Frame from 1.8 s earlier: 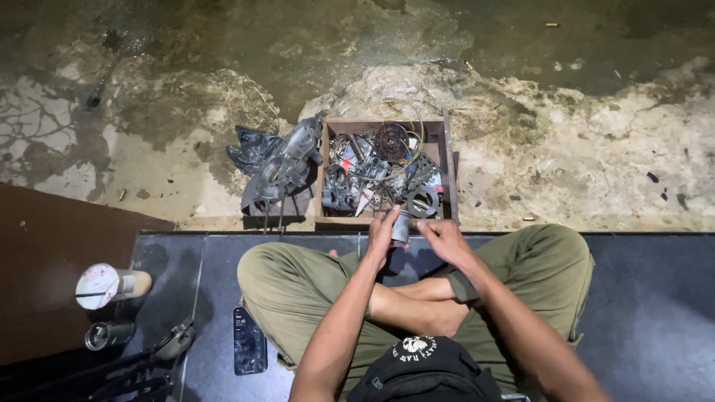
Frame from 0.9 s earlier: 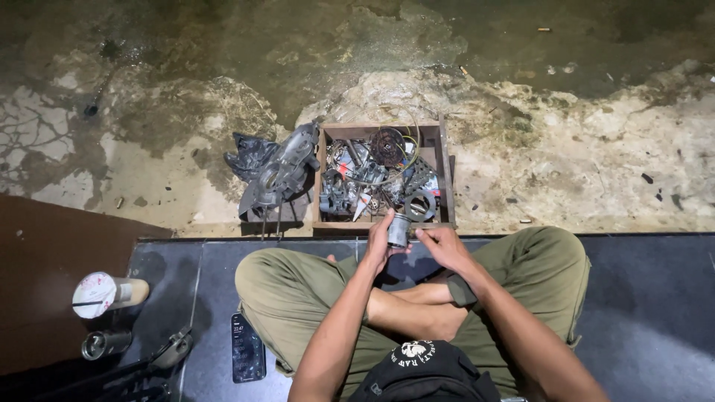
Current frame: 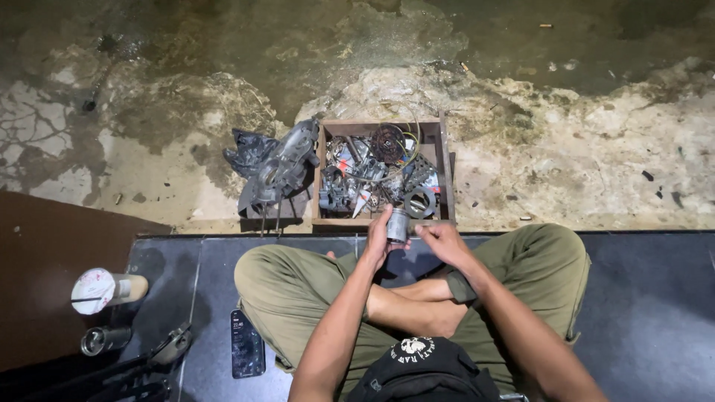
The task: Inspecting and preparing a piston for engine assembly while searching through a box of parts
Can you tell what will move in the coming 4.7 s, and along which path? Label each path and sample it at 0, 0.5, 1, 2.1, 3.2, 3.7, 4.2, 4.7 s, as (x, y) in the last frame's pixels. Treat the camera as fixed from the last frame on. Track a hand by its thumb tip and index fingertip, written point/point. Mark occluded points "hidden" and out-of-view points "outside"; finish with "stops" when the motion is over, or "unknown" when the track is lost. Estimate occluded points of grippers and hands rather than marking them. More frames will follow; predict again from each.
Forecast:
left hand: (391, 205)/(400, 218) (391, 205)/(399, 217) (391, 206)/(401, 220) (391, 205)/(400, 218) (396, 205)/(402, 218) (396, 205)/(403, 217) (396, 206)/(401, 217) (411, 207)/(409, 221)

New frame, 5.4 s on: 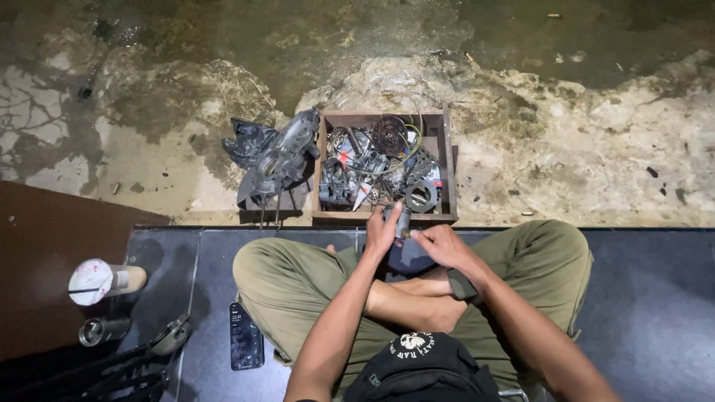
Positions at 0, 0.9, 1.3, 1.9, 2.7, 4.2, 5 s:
left hand: (401, 203)/(393, 211) (402, 204)/(397, 214) (406, 204)/(401, 215) (402, 206)/(398, 216) (409, 202)/(408, 215) (397, 205)/(396, 215) (407, 203)/(409, 215)

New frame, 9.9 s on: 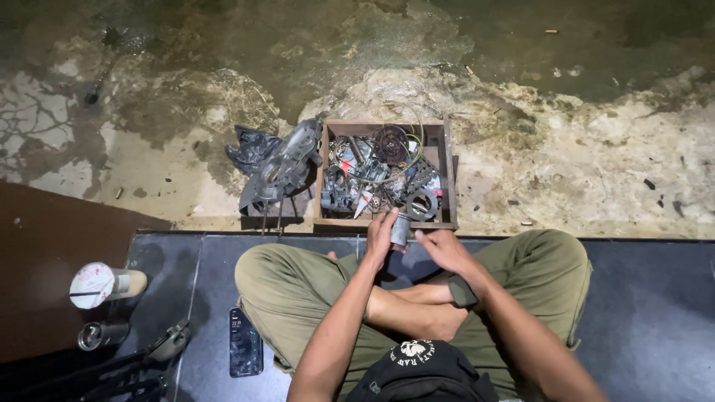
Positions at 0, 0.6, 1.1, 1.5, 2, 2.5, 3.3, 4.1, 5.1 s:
left hand: (407, 209)/(410, 221) (408, 208)/(410, 220) (407, 209)/(409, 221) (409, 210)/(407, 219) (396, 212)/(396, 220) (410, 212)/(406, 221) (396, 211)/(392, 216) (402, 210)/(400, 218) (409, 211)/(408, 218)

